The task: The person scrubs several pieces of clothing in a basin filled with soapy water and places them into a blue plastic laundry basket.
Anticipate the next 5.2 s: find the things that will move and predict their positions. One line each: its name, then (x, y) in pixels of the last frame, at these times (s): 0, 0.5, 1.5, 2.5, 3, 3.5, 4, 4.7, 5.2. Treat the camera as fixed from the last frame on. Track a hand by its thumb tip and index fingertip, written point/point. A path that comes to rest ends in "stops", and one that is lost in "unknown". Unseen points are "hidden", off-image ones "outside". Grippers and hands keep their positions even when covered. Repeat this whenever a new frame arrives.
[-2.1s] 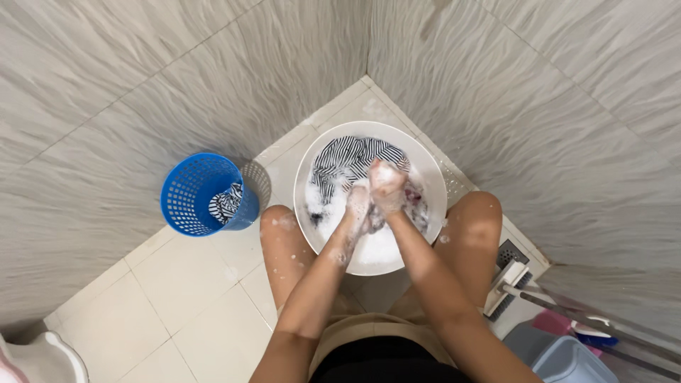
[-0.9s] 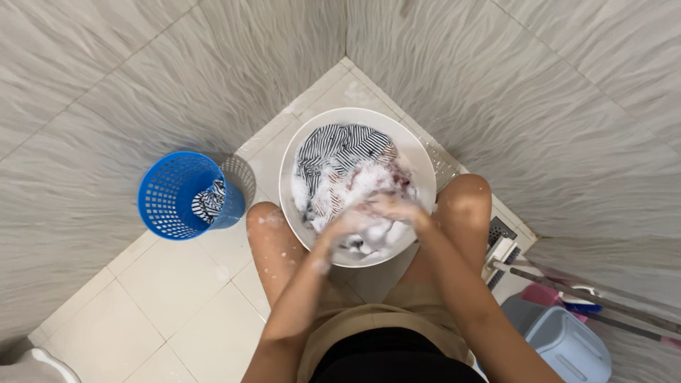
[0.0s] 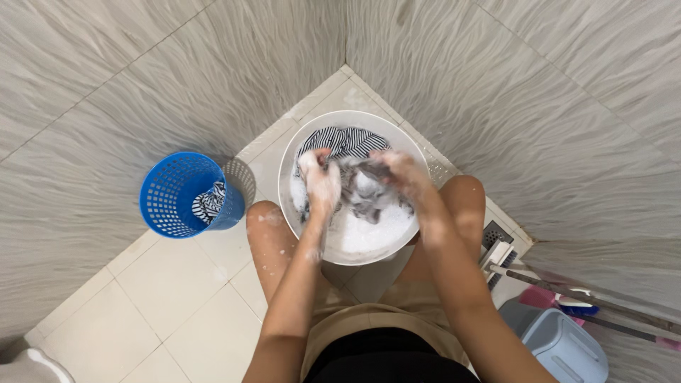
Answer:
small dark brown garment: (364, 189) (351, 180) (367, 209) (351, 189) (369, 190) (366, 194) (355, 193) (361, 191) (367, 199)
left hand: (342, 164)/(332, 155) (365, 187)/(349, 165) (366, 197)/(372, 191) (366, 168)/(372, 171) (375, 178)/(380, 167) (369, 171)/(374, 180) (358, 164)/(360, 177) (361, 169)/(366, 168) (368, 181)/(374, 181)
right hand: (384, 161)/(373, 158) (362, 194)/(354, 153) (382, 197)/(385, 167) (342, 181)/(346, 170) (362, 150)/(358, 165) (346, 183)/(341, 183) (348, 162)/(345, 164) (337, 171)/(343, 166) (358, 158)/(363, 161)

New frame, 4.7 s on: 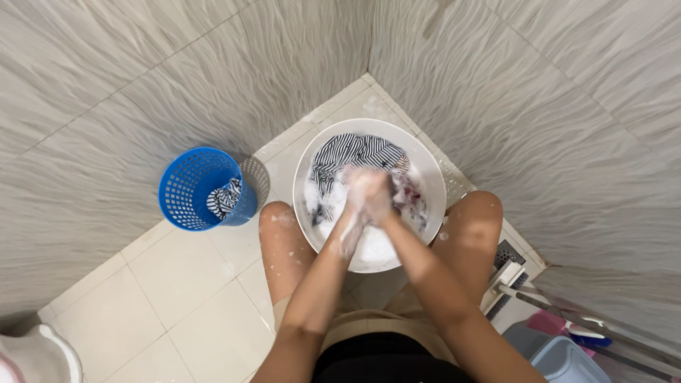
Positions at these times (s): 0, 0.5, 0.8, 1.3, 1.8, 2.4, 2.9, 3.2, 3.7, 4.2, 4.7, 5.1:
small dark brown garment: (375, 194) (380, 202) (378, 202) (352, 212) (373, 231) (382, 200) (356, 179) (355, 196) (367, 203) (379, 194) (376, 206) (374, 198)
left hand: (377, 171)/(381, 171) (381, 183)/(388, 184) (378, 197)/(379, 196) (361, 211)/(360, 207) (352, 225)/(363, 221) (387, 182)/(395, 185) (330, 150)/(351, 144) (354, 166)/(373, 169) (373, 171)/(384, 178) (366, 175)/(360, 171) (383, 166)/(391, 171) (382, 175)/(390, 183)
right hand: (353, 171)/(359, 167) (374, 160)/(378, 163) (368, 163)/(370, 169) (378, 182)/(379, 184) (392, 215)/(385, 213) (384, 154)/(385, 158) (388, 200)/(377, 188) (355, 178)/(359, 168) (375, 171)/(377, 167) (393, 192)/(384, 184) (363, 174)/(367, 179) (368, 167)/(373, 160)

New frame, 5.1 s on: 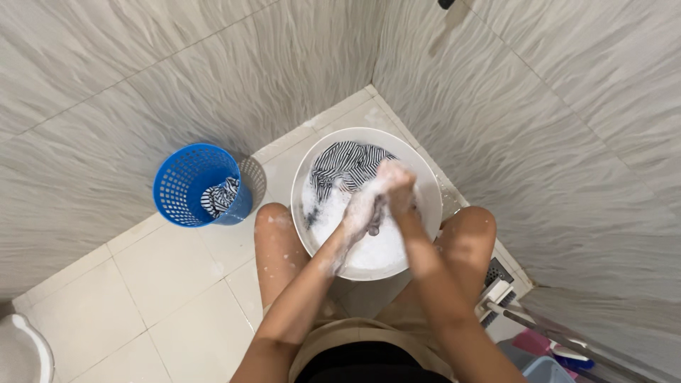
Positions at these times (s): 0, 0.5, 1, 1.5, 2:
small dark brown garment: (376, 204) (372, 208) (387, 199) (381, 209) (351, 201)
left hand: (386, 182)/(393, 191) (354, 176)/(355, 188) (395, 195)/(391, 196) (362, 244)/(365, 241) (296, 158)/(314, 154)
right hand: (372, 173)/(377, 168) (397, 201)/(390, 198) (377, 149)/(379, 154) (410, 148)/(412, 160) (383, 240)/(376, 228)

